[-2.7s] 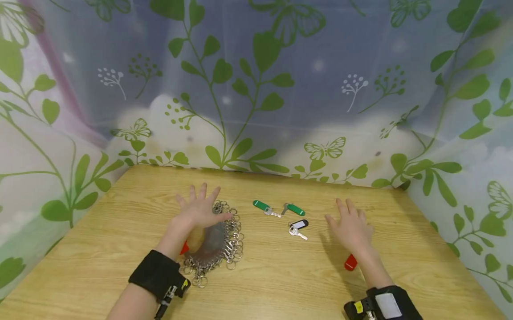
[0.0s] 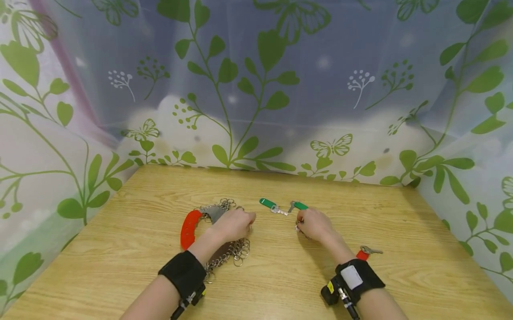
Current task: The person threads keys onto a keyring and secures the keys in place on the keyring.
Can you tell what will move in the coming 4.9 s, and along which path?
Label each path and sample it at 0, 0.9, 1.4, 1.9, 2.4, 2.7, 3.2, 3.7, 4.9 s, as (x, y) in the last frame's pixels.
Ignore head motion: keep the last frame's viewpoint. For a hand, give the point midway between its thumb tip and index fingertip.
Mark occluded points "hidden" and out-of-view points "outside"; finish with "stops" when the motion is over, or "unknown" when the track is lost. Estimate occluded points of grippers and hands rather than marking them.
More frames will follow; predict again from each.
key with black tag: (298, 228) (294, 226) (291, 225) (291, 225) (292, 225) (292, 224) (290, 223) stops
left hand: (250, 222) (248, 225) (241, 227) (243, 224) (244, 219) (247, 219) (237, 216) (245, 217) (249, 222)
right hand: (296, 220) (291, 217) (289, 217) stops

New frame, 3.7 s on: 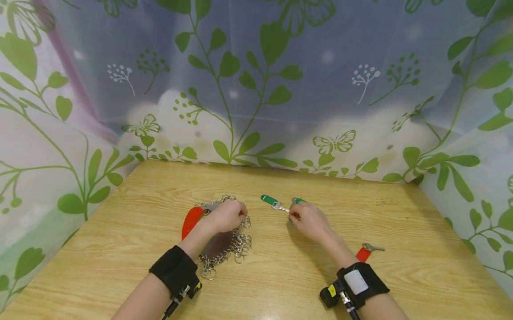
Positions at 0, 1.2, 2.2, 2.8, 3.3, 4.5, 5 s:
key with black tag: (291, 220) (289, 221) (274, 224) (252, 224) (250, 225) (254, 222) (253, 222)
right hand: (288, 214) (287, 215) (273, 218) (254, 218) (251, 218) (254, 214) (254, 214)

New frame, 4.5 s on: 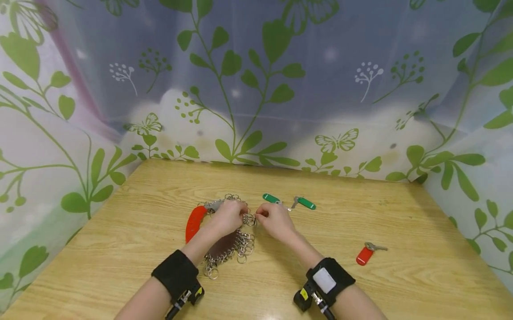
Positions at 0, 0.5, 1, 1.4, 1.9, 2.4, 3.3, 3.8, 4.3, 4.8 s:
left hand: (244, 211) (247, 214) (244, 218) (250, 220) stops

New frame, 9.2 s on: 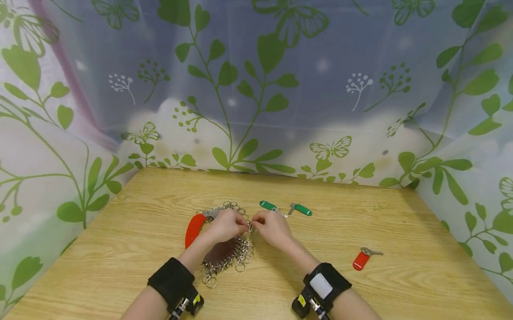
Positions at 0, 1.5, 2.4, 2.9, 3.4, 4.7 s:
right hand: (253, 220) (251, 222) (251, 222) (254, 220) (253, 221) (263, 227)

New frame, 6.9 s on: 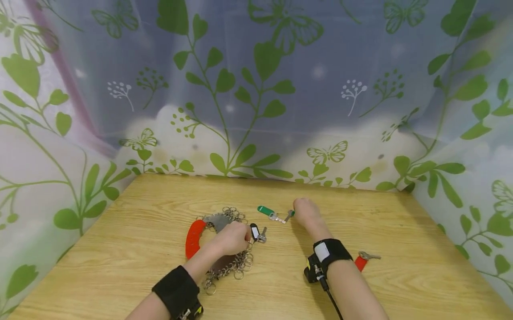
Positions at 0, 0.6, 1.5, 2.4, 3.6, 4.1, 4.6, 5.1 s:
key with green tag: (291, 214) (289, 216) (281, 219) (274, 226) (272, 231) (261, 247) (261, 251) (256, 250)
left hand: (248, 238) (242, 236) (248, 234) (244, 238) (248, 239) (246, 233) (245, 228) (246, 227)
right hand: (294, 211) (290, 206) (284, 208) (277, 215) (274, 220) (264, 234) (248, 237) (247, 233)

